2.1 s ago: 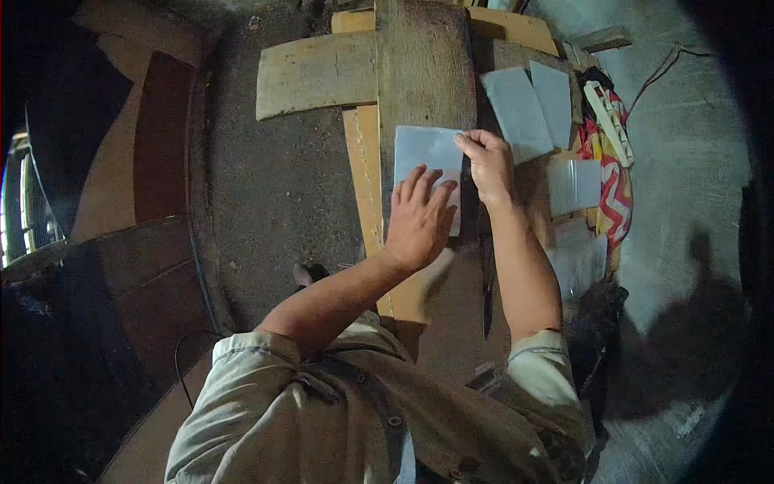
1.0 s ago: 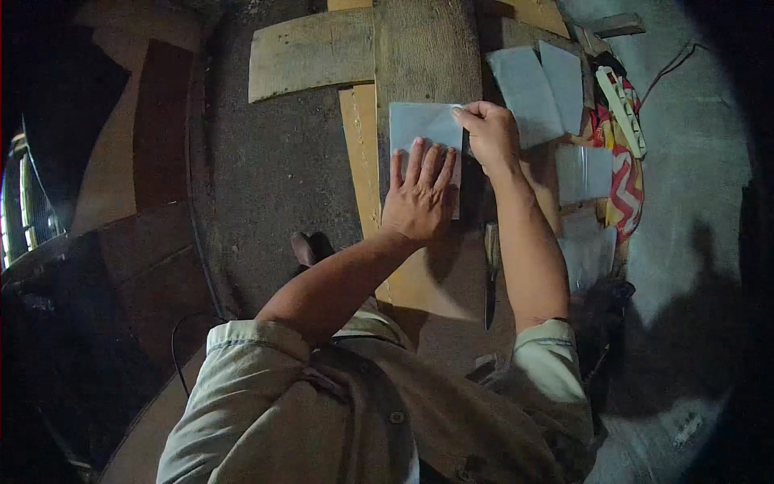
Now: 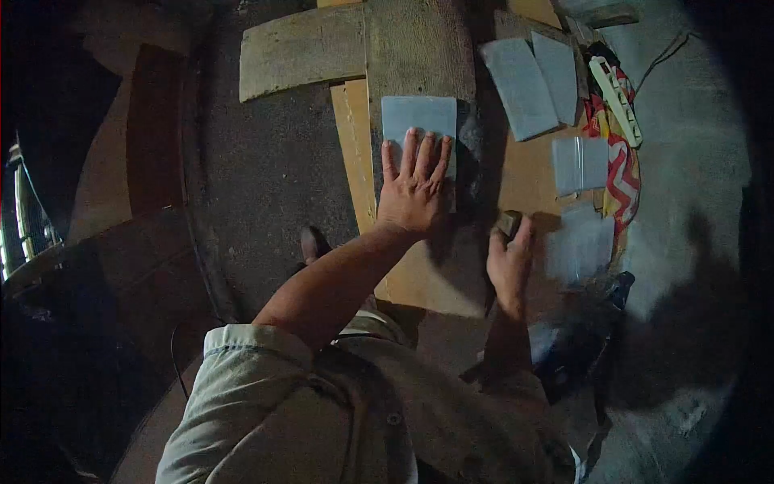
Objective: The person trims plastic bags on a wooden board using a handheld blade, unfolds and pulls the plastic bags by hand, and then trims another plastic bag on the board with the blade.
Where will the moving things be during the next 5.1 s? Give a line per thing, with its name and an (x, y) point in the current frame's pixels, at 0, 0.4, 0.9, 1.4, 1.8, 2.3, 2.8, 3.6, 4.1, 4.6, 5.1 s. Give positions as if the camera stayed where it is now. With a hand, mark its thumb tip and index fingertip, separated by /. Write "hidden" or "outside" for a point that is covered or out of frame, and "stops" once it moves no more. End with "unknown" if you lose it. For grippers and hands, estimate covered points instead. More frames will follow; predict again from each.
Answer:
wooden-handled knife: (501, 252) (552, 190) (446, 105) (437, 110) (437, 128) (425, 115) (458, 102) (426, 123) (431, 104) (474, 114) (483, 135)
right hand: (497, 229)/(516, 212) (648, 266)/(610, 186) (553, 167)/(495, 112) (509, 161)/(460, 109) (569, 207)/(481, 133) (560, 207)/(472, 134) (585, 155)/(505, 110) (568, 204)/(477, 132) (551, 146)/(475, 106) (582, 174)/(512, 122) (596, 222)/(526, 150)

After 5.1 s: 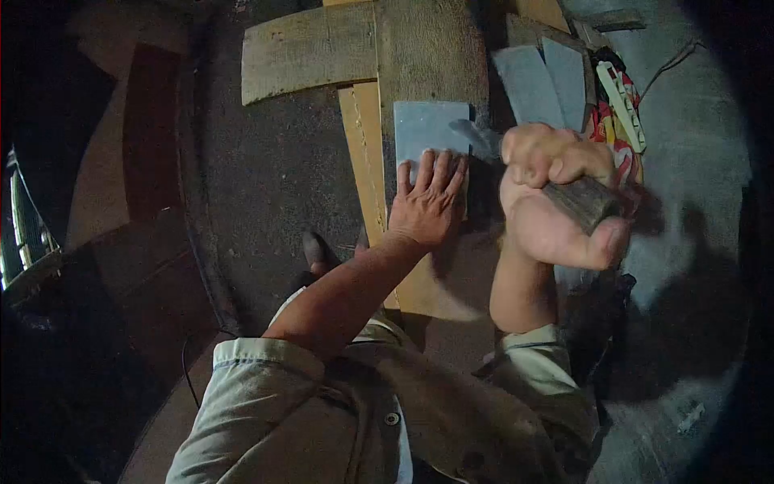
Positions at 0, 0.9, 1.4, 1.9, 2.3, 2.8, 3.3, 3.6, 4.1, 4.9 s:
wooden-handled knife: (528, 168) (505, 156) (528, 164) (459, 186) (483, 172) (514, 176) (528, 189) (479, 222) (463, 209) (514, 207)
left hand: (458, 198)/(459, 159) (454, 200)/(460, 159) (455, 199)/(460, 159) (456, 209)/(456, 187) (454, 204)/(459, 177) (455, 203)/(460, 178) (444, 232)/(455, 207) stops
right hand: (622, 254)/(559, 178) (597, 210)/(524, 155) (616, 210)/(558, 165) (555, 241)/(482, 190) (570, 225)/(501, 177) (599, 225)/(529, 174) (595, 237)/(535, 189) (567, 292)/(500, 224) (532, 260)/(470, 207) (586, 260)/(531, 210)

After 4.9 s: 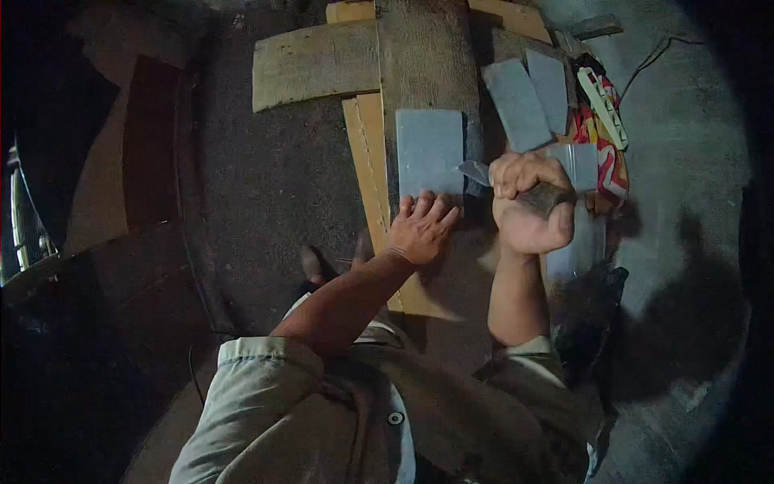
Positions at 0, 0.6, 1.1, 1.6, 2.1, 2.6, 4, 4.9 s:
wooden-handled knife: (510, 185) (455, 192) (489, 195) (510, 200) (499, 229) (481, 234) (490, 253) (466, 238)
left hand: (444, 231)/(453, 209) (445, 229)/(449, 208) (443, 229)/(452, 207) (444, 229)/(454, 206) (437, 259)/(446, 224) (435, 256)/(448, 218) (440, 268)/(442, 231) (436, 256)/(439, 220)
right hand: (576, 222)/(524, 189) (536, 227)/(474, 195) (556, 226)/(500, 192) (575, 229)/(522, 198) (567, 278)/(513, 232) (551, 278)/(490, 236) (557, 301)/(506, 259) (542, 282)/(489, 243)

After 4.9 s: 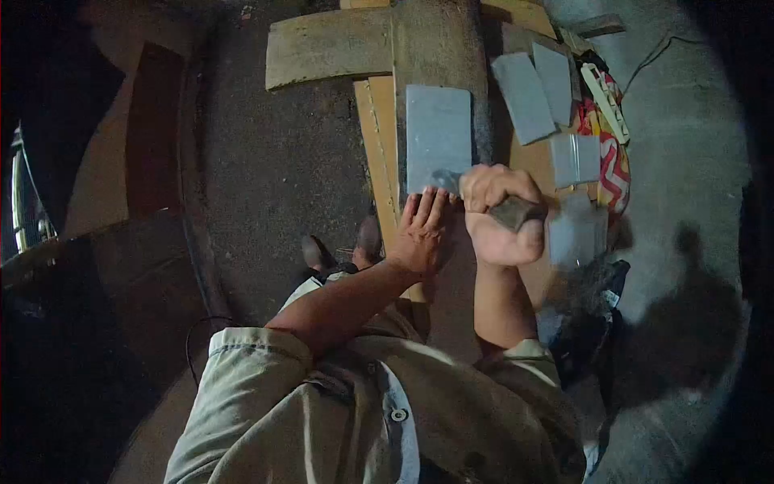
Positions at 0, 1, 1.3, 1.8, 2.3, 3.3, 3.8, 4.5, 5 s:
wooden-handled knife: (481, 196) (533, 208) (526, 224) (472, 231) (470, 214) (531, 226) (492, 213) (513, 211) (516, 166)
left hand: (443, 236)/(446, 199) (452, 243)/(453, 193) (411, 170)/(430, 134) (417, 173)/(422, 130) stops
right hand: (558, 237)/(503, 203) (596, 251)/(552, 213) (594, 270)/(552, 230) (556, 308)/(499, 251) (541, 256)/(487, 219) (598, 298)/(557, 242) (551, 263)/(502, 219) (592, 268)/(541, 222) (588, 213)/(537, 172)

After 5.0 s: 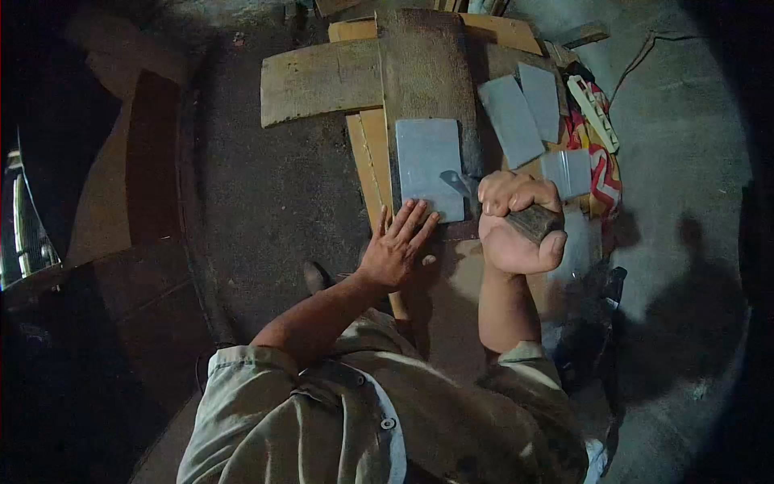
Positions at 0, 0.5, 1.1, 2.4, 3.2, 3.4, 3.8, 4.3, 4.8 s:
stack of translucent plastic bags: (429, 171) (429, 169) (430, 169) (410, 179) (426, 177) (423, 171) (423, 171) (428, 190) (428, 217)
wooden-handled knife: (497, 203) (481, 137) (523, 169) (458, 224) (499, 216) (497, 215) (513, 226) (538, 245) (538, 245)
left hand: (432, 257)/(434, 213) (433, 254)/(435, 213) (433, 255)/(433, 213) (388, 221)/(390, 184) (413, 203)/(383, 169) (402, 193)/(383, 174) (400, 194)/(385, 180) (407, 205)/(404, 189) (420, 218)/(425, 212)
right hand: (567, 243)/(518, 206) (549, 171)/(494, 143) (572, 174)/(534, 158) (446, 213)/(460, 197) (484, 197)/(508, 185) (486, 195)/(503, 189) (477, 196)/(497, 179) (450, 205)/(464, 190) (458, 209)/(453, 201)

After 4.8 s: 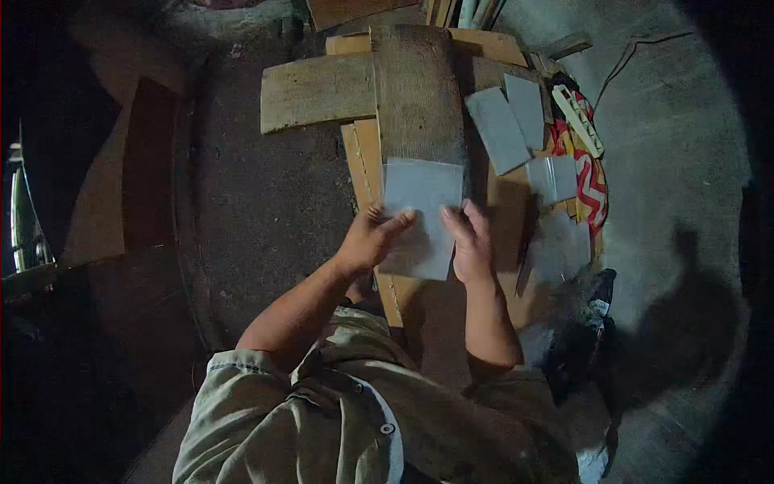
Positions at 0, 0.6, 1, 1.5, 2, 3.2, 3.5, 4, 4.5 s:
stack of translucent plastic bags: (420, 218) (417, 219) (417, 217) (418, 208) (423, 193) stops
wooden-handled knife: (527, 241) (527, 241) (527, 241) (527, 241) hidden (544, 224) (542, 184) (481, 164) (460, 145)
left hand: (412, 218)/(416, 213) (418, 207)/(419, 206) (418, 201)/(419, 204) (420, 190)/(420, 193) (438, 213)/(437, 179) unknown
right hand: (447, 210)/(443, 203) (453, 203)/(444, 199) (441, 202)/(438, 195) (451, 173)/(450, 172) (449, 154)/(450, 155) (548, 206)/(564, 197) (595, 187)/(578, 152) (553, 206)/(499, 164) (505, 169)/(469, 150)

